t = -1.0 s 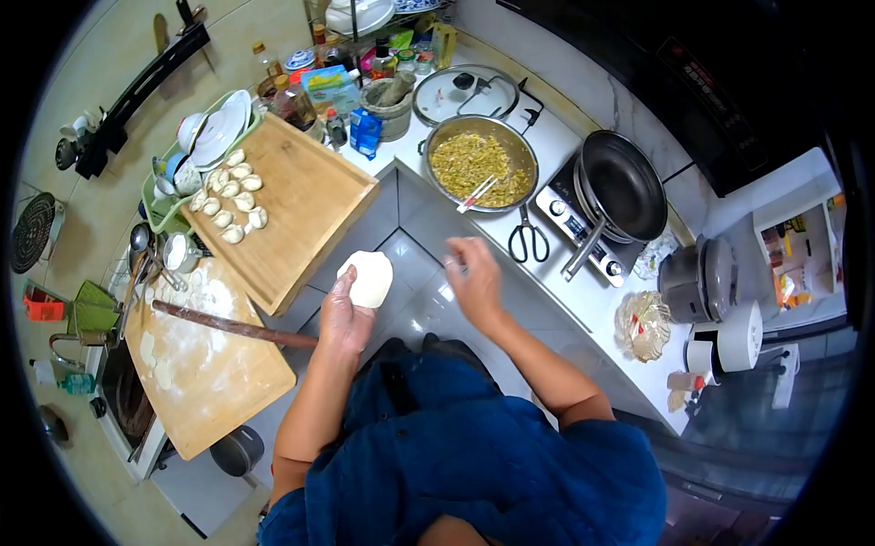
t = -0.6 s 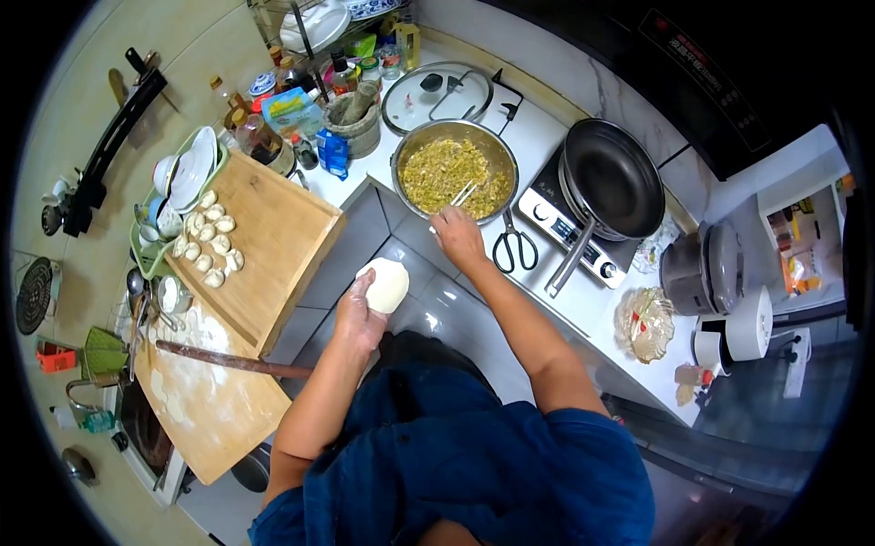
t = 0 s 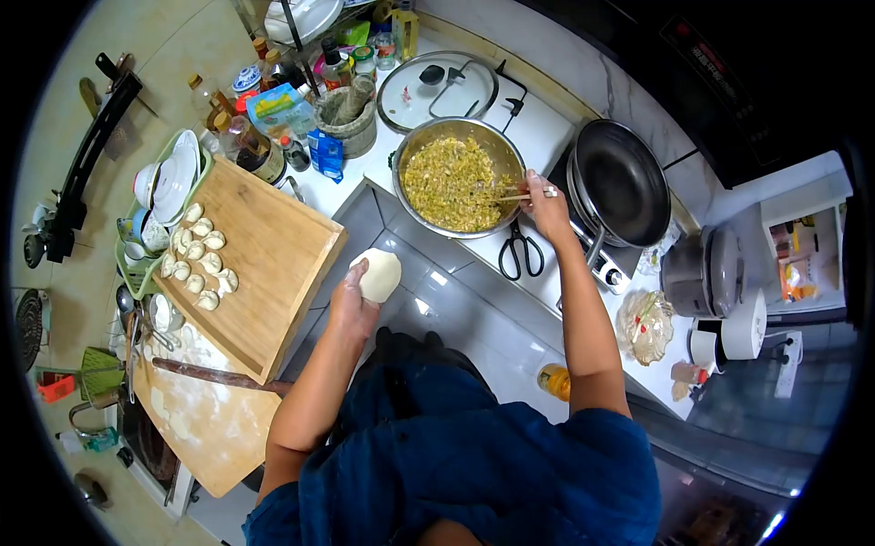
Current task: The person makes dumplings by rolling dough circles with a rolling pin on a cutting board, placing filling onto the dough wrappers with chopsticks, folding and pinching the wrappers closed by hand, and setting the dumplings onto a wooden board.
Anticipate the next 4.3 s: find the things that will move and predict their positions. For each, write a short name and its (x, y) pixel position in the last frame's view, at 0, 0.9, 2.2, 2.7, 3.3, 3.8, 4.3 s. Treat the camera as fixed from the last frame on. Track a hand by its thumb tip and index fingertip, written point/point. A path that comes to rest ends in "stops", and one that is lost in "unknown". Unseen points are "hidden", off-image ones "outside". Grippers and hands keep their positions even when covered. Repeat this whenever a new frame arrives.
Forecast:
round dough wrapper: (377, 274) (398, 224) (434, 191) (434, 189) (427, 194) (429, 202) (442, 212)
pair of white chopsticks: (524, 197) (495, 203) (494, 216) (503, 214) (512, 201) (481, 220) (474, 193)
left hand: (361, 260)/(371, 254) (379, 207)/(392, 203) (410, 182)/(430, 175) (410, 177)/(431, 171) (406, 177)/(426, 174) (412, 186)/(427, 181) (426, 195)/(442, 192)
right hand: (529, 175)/(521, 193) (526, 203)/(511, 206) (531, 218)/(513, 226) (549, 218)/(522, 224) (559, 211)/(532, 215) (483, 241)/(477, 230) (460, 220)/(463, 212)

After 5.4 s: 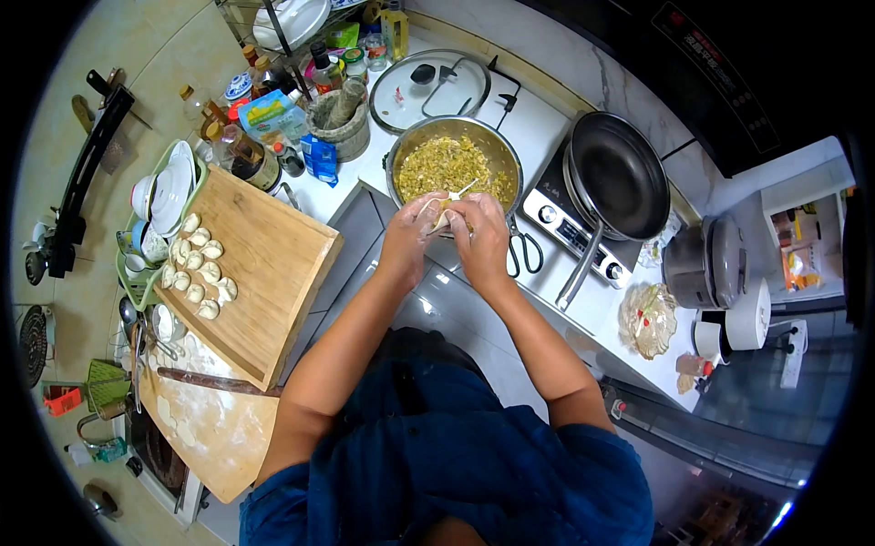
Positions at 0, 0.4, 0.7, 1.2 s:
left hand: (433, 202)/(445, 198) (421, 195)/(443, 197) (445, 224)/(441, 203) (436, 227)/(434, 205)
right hand: (454, 214)/(456, 206) (451, 214)/(452, 200) (451, 214)/(451, 205) (471, 215)/(463, 211)

